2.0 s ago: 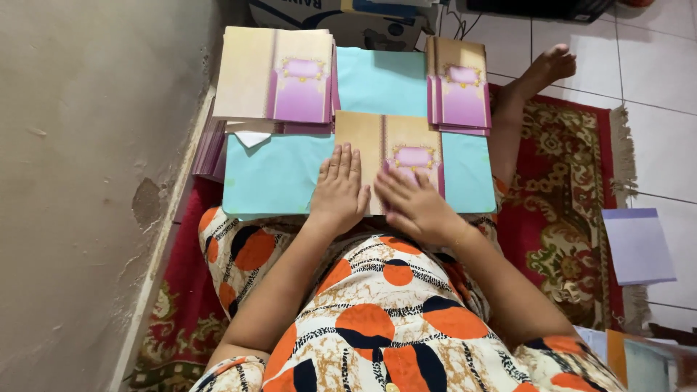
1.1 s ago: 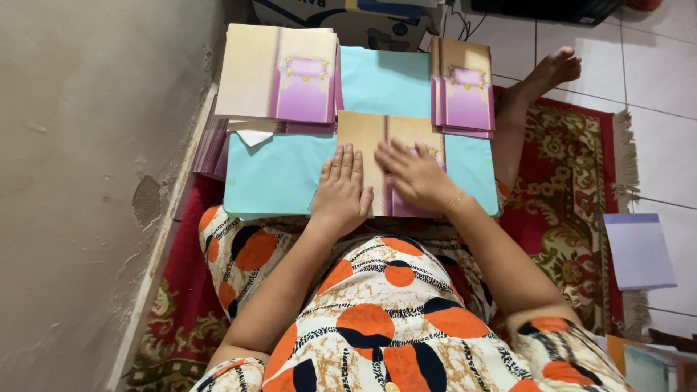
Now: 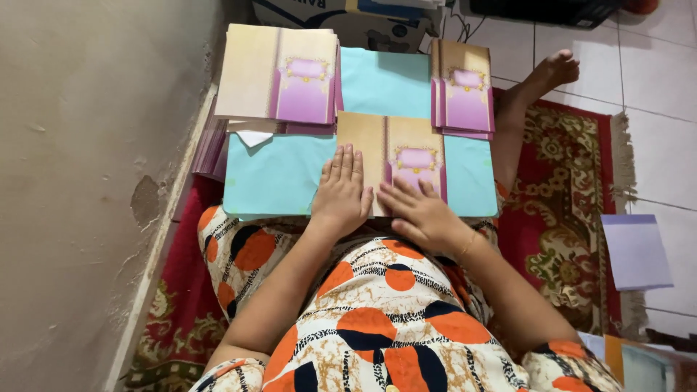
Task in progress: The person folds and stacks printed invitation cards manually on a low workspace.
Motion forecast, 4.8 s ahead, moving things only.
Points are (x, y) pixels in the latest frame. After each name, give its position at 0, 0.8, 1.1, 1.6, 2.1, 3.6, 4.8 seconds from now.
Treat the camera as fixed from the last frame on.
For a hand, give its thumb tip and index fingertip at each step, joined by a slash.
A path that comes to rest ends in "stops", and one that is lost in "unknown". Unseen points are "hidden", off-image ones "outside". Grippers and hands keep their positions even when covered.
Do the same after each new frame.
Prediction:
left hand: (370, 189)/(357, 153) (377, 199)/(368, 160) (399, 165)/(399, 131) (401, 200)/(412, 161) (402, 217)/(419, 180) (396, 195)/(398, 153) (405, 221)/(397, 166)
right hand: (392, 226)/(378, 192) (421, 192)/(429, 159) stops

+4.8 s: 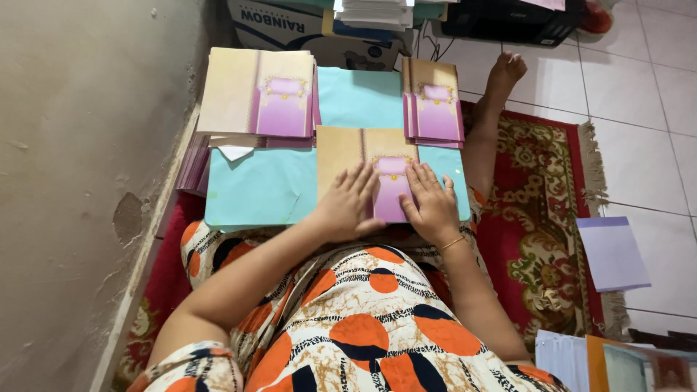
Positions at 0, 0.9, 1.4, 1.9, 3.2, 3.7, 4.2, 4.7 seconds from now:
left hand: (385, 226)/(376, 174) (391, 234)/(365, 169) (362, 184)/(347, 144) (372, 211)/(367, 176) (368, 200)/(363, 166) (369, 214)/(364, 178) (371, 203)/(362, 169) (361, 187)/(351, 153)
right hand: (399, 197)/(406, 167) (379, 211)/(381, 177) (367, 207)/(369, 176) (373, 198)/(372, 171) (371, 202)/(369, 173) stops

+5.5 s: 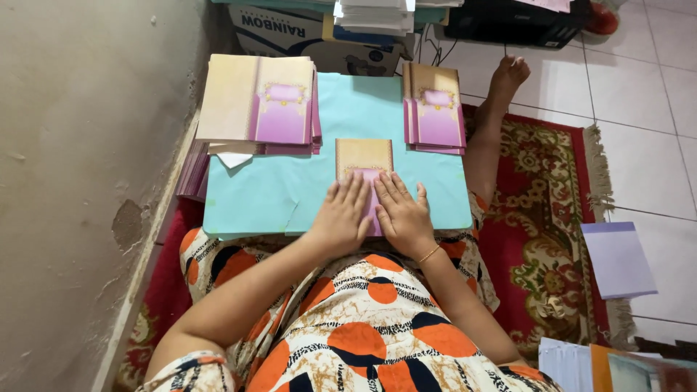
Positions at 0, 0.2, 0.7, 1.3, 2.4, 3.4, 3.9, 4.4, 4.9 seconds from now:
left hand: (372, 219)/(367, 183) (363, 172)/(350, 141) (373, 222)/(363, 184) (370, 218)/(354, 180) (369, 215)/(360, 184) (370, 215)/(358, 177) stops
right hand: (376, 208)/(374, 180) (376, 208)/(374, 180) (372, 194)/(374, 168) (373, 196)/(375, 167) (380, 216)/(381, 185) (380, 210)/(380, 179) (376, 194)/(379, 163) (374, 180)/(379, 151) (374, 178)/(379, 150)

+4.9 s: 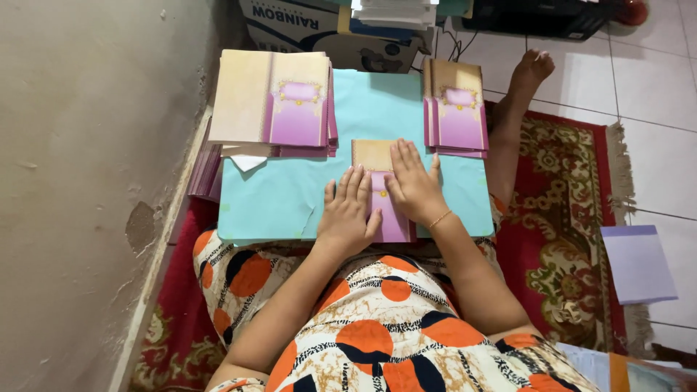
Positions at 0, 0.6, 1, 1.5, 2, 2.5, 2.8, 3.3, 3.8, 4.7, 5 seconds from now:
cream and pink invitation card: (383, 191) (387, 184) (481, 78) (454, 98) stops
cream and pink invitation card: (269, 97) (269, 97) (272, 96) (272, 103) (382, 182) (385, 187) (382, 189) (382, 190) (384, 193) (381, 189) (382, 187)
left hand: (379, 212)/(367, 174) (327, 167)/(321, 135) (266, 148)/(265, 122) (270, 147)/(267, 139) (363, 195)/(364, 184) (366, 201)/(358, 171) (365, 202)/(356, 170) (368, 204)/(355, 170) (368, 202)/(358, 169) (366, 198)/(356, 164) (367, 197)/(356, 163)
right hand: (386, 176)/(391, 146) (411, 226)/(395, 217) (476, 137)/(465, 118) (452, 147)/(439, 130) (444, 181)/(442, 164) (375, 180)/(376, 151) (385, 235)/(373, 205) (380, 206)/(370, 174) (374, 201)/(372, 165) (390, 256)/(370, 227) (373, 194)/(370, 159)

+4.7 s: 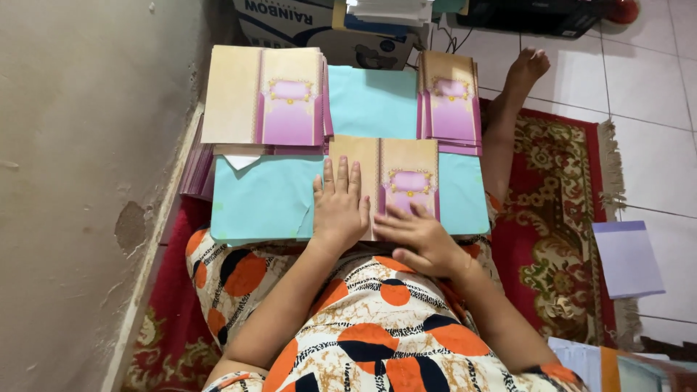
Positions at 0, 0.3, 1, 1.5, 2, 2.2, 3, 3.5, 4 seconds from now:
left hand: (367, 198)/(357, 164) (368, 197)/(357, 163) (369, 199)/(357, 165) (399, 226)/(401, 188) (390, 248)/(407, 210) (386, 189)/(385, 151) (393, 226)/(397, 183) (391, 211)/(390, 173) (386, 191)/(381, 151)
right hand: (393, 257)/(372, 227) (374, 195)/(371, 159) (379, 195)/(372, 164) (412, 204)/(418, 174) stops

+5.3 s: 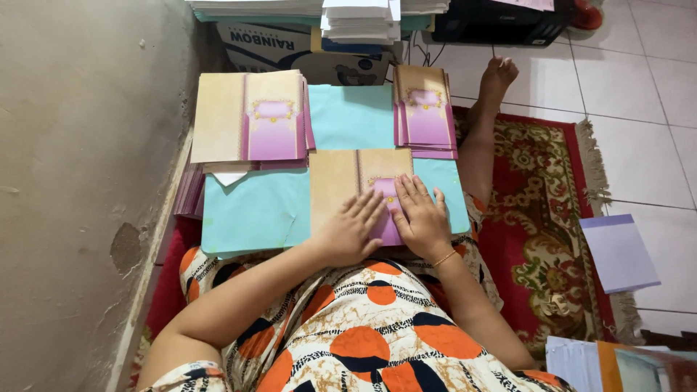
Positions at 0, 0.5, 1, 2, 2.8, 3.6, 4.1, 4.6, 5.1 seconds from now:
cream and pink invitation card: (363, 198) (362, 198) (362, 198) (375, 189) (364, 184) (359, 188) stops
left hand: (382, 244)/(385, 201) (377, 234)/(378, 192) (366, 201)/(356, 163) (370, 219)/(353, 179) (368, 190)/(356, 159) (366, 206)/(352, 172) (373, 226)/(363, 189) (367, 206)/(355, 173) (367, 194)/(353, 162)
right hand: (390, 210)/(394, 181) (390, 211)/(395, 181) (389, 210)/(393, 181) (378, 211)/(378, 180) (370, 191)/(369, 167) (369, 196)/(363, 171) stops

